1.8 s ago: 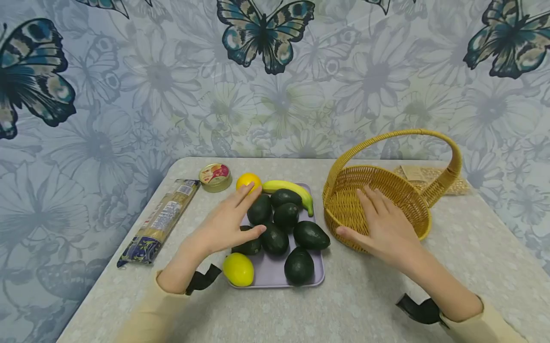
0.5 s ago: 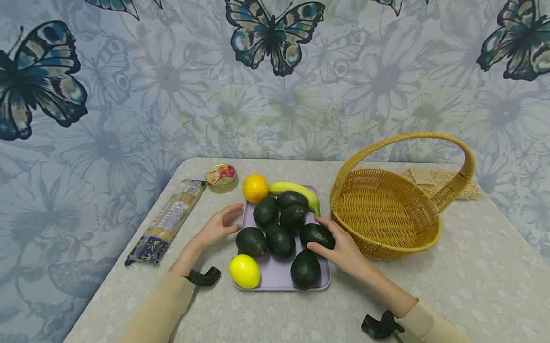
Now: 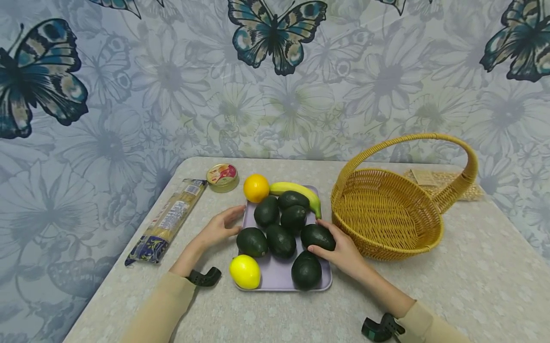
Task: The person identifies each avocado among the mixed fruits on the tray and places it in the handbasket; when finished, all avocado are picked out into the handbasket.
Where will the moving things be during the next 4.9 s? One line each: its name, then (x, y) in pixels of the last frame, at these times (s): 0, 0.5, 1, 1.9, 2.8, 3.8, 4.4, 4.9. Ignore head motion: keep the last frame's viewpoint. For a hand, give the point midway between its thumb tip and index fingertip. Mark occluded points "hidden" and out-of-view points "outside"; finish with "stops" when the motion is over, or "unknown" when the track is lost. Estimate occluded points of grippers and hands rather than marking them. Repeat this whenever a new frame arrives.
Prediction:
dark green avocado: (318, 238) (319, 238) (325, 229) (371, 205) (364, 218) (364, 227) (366, 224) (366, 223)
right hand: (306, 232) (306, 233) (312, 225) (360, 199) (352, 212) (351, 221) (355, 216) (360, 207)

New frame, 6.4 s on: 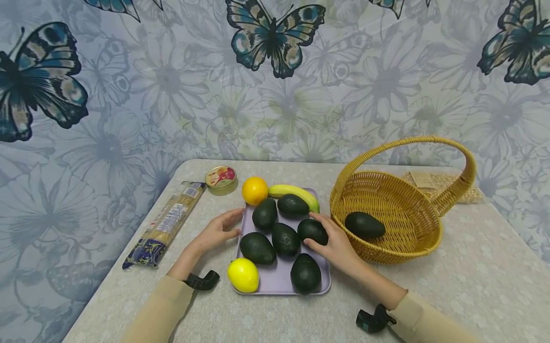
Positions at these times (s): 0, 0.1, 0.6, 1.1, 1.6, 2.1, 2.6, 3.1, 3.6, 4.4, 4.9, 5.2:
dark green avocado: (313, 232) (313, 232) (312, 233) (311, 233) (309, 234) (312, 231) (314, 230) (337, 224) (378, 203) (395, 202) (388, 203) (385, 207)
right hand: (300, 227) (300, 227) (300, 230) (300, 231) (298, 231) (300, 228) (301, 227) (325, 220) (365, 198) (384, 197) (376, 198) (372, 203)

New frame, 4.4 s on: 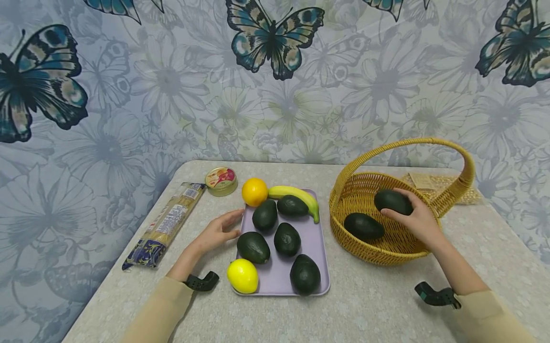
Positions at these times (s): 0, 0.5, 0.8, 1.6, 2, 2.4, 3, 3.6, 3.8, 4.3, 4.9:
dark green avocado: (394, 203) (386, 203) (383, 207) (381, 216) (385, 223) stops
right hand: (383, 198) (375, 199) (371, 204) (369, 210) (369, 209) (376, 198) (358, 210) (315, 246) (305, 257) (296, 264) (291, 265)

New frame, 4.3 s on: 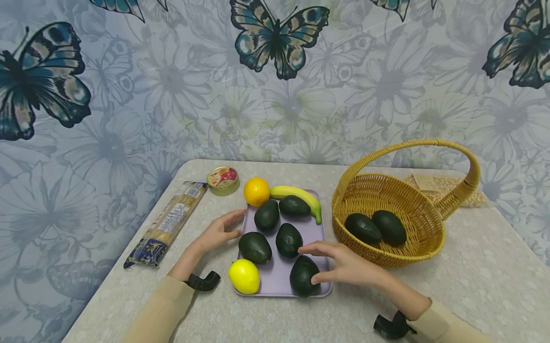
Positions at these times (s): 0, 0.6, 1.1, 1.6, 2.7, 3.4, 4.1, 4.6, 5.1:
dark green avocado: (305, 276) (302, 275) (302, 276) (297, 277) (330, 250) (388, 232) (383, 235) (374, 231) (368, 233)
right hand: (298, 265) (292, 266) (293, 271) (292, 276) (321, 247) (378, 229) (370, 232) (363, 228) (354, 229)

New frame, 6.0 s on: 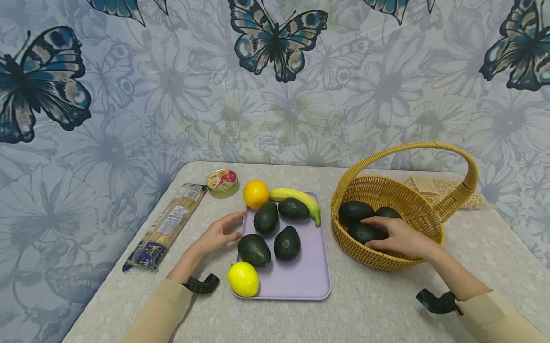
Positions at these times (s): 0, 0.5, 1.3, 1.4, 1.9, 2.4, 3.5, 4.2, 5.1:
dark green avocado: (287, 244) (287, 244) (287, 244) (287, 244) (285, 245) (285, 246) (297, 243) (378, 222) (406, 237)
right hand: (356, 232) (363, 213) (286, 230) (282, 233) (277, 238) (276, 242) (285, 242) (366, 219) (394, 235)

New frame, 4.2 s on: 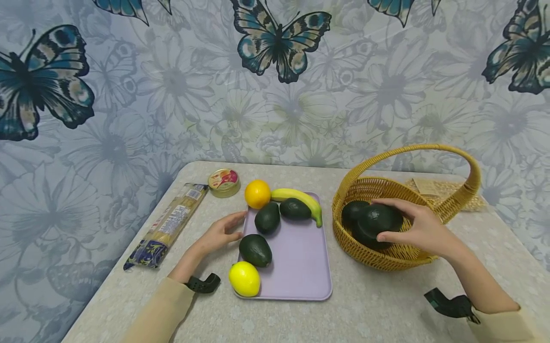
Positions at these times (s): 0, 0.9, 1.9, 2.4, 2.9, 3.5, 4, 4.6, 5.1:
dark green avocado: (380, 223) (408, 238) (396, 244) stops
right hand: (368, 219) (395, 236) (382, 244) (385, 240) (388, 231) (313, 201) (281, 190) (282, 200) (279, 208)

